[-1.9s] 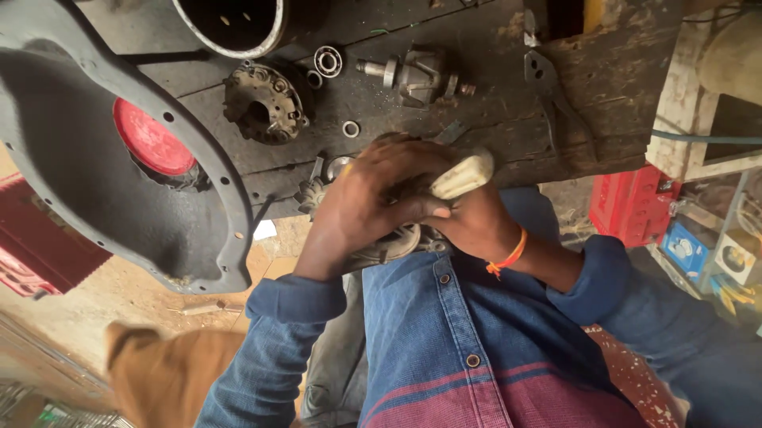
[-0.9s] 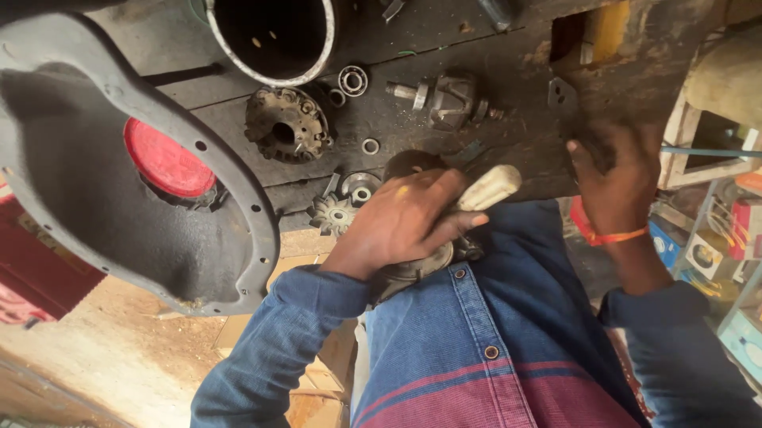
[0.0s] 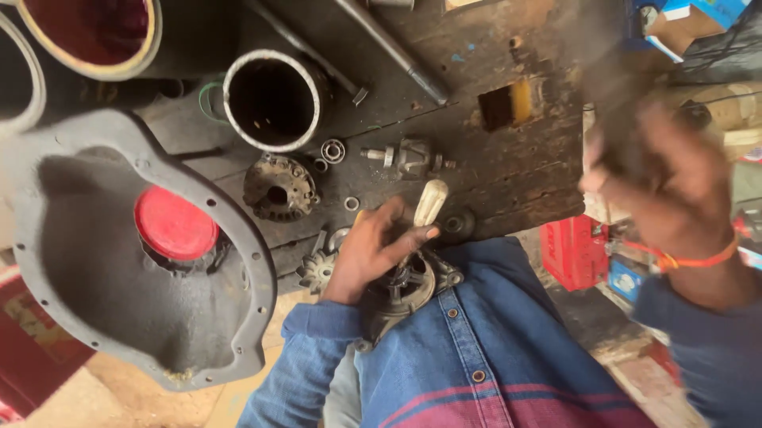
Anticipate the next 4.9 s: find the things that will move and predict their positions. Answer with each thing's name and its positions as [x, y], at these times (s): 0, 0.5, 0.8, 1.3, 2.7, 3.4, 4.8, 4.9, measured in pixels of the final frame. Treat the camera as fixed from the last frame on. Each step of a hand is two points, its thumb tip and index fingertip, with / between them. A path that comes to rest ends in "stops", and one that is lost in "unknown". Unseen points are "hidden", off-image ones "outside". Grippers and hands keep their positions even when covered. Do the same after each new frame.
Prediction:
cream-handled screwdriver: [425, 215] [426, 223] [426, 220] [414, 228] [422, 230] [443, 241] [433, 244] [423, 235]
dark metal pliers: [617, 113] [626, 104] [549, 124] [489, 189] [476, 198] [503, 191] [548, 169] [516, 190]
spoked metal alternator housing: [401, 285] [393, 290] [390, 286] [386, 297] [384, 292] [393, 295] [393, 304] [389, 298]
left hand: [430, 233]/[404, 231] [428, 243]/[410, 233] [426, 250]/[406, 230] [417, 249]/[401, 237] [423, 254]/[417, 226] [437, 265]/[434, 235] [429, 263]/[423, 241] [426, 262]/[420, 238]
right hand: [590, 188]/[592, 126] [533, 227]/[512, 159] [571, 201]/[558, 131] [520, 236]/[503, 180] [505, 240]/[488, 184] [532, 234]/[515, 177] [556, 227]/[564, 154] [539, 245]/[536, 175]

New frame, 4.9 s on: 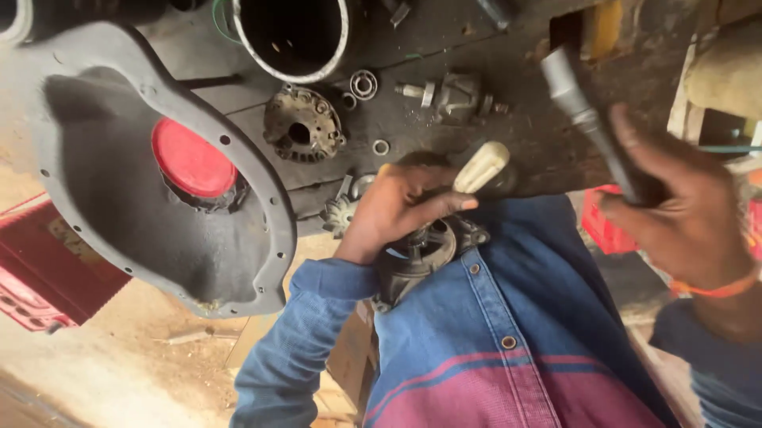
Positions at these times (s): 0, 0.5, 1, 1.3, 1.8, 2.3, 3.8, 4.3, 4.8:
cream-handled screwdriver: [469, 180] [470, 183] [490, 197] [486, 199] [468, 202] [447, 183] [421, 180] [428, 177] [430, 169]
dark metal pliers: [595, 133] [565, 149] [550, 162] [608, 168] [603, 133] [456, 207] [442, 117] [480, 109] [482, 112]
spoked metal alternator housing: [420, 247] [422, 248] [420, 251] [420, 256] [407, 264] [421, 266] [420, 239] [415, 236] [412, 230]
left hand: [469, 211]/[464, 184] [462, 208]/[460, 175] [482, 226]/[478, 190] [478, 226]/[472, 191] [463, 236]/[455, 209] [452, 215]/[449, 182] [429, 203]/[418, 174] [436, 202]/[428, 163] [431, 195]/[425, 163]
right hand: [605, 204]/[622, 117] [574, 214]/[582, 132] [564, 222]/[567, 144] [604, 226]/[628, 170] [583, 211]/[605, 150] [469, 260]/[464, 184] [472, 166]/[444, 96] [494, 161]/[481, 89] [505, 157]/[482, 93]

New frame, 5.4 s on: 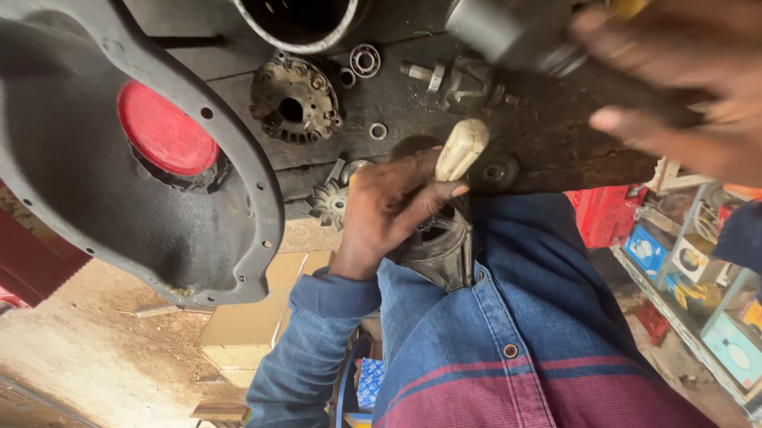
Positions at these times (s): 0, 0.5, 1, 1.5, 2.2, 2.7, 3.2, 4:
cream-handled screwdriver: [451, 166] [447, 162] [437, 177] [440, 175] [427, 199] [379, 193] [357, 228] [403, 209]
dark metal pliers: [577, 62] [717, 73] [486, 170] [499, 161] [573, 116] [446, 189] [394, 199] [443, 135]
spoked metal alternator housing: [431, 235] [433, 238] [434, 238] [425, 244] [425, 267] [435, 251] [432, 259] [430, 258]
left hand: [456, 193]/[446, 151] [444, 197]/[436, 166] [447, 202]/[438, 162] [445, 207]/[443, 169] [443, 207]/[432, 184] [399, 210]/[395, 198] [364, 245]/[369, 222] [425, 229]/[409, 201]
right hand: [599, 122]/[582, 40] [570, 190]/[558, 110] [501, 223]/[490, 149] [511, 209]/[502, 136] [605, 200]/[576, 138] [464, 251]/[461, 165] [462, 242]/[407, 180] [490, 190]/[459, 118]

